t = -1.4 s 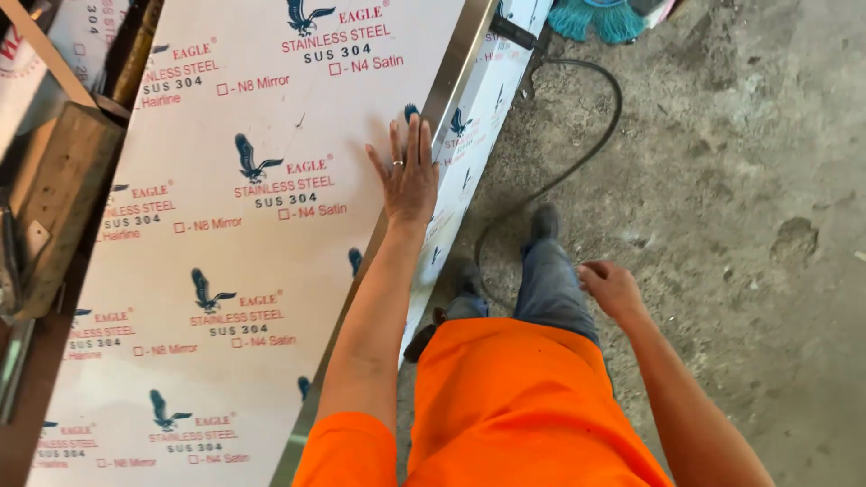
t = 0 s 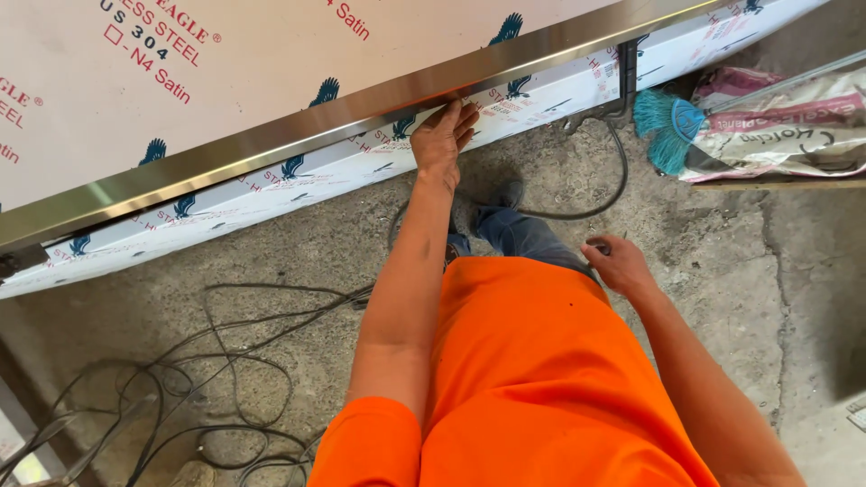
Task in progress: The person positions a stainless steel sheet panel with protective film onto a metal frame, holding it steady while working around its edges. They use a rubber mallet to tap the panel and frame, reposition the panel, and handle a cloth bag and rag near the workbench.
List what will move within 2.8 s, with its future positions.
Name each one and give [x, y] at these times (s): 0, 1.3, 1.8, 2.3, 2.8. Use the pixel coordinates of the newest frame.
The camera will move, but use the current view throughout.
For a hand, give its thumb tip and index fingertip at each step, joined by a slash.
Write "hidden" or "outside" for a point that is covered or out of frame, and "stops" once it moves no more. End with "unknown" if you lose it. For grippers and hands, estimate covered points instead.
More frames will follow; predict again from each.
stainless steel panel with printed protective film: [244, 74] [246, 69] [247, 67] [244, 66] [244, 32]
left hand: [456, 103]/[461, 102] [456, 101]/[461, 99] [458, 99]/[460, 100] [461, 108]/[470, 97] [411, 80]/[440, 91]
right hand: [585, 247]/[590, 245] [583, 273]/[588, 269] [583, 270]/[588, 266] [579, 263]/[584, 259] [606, 208]/[613, 206]

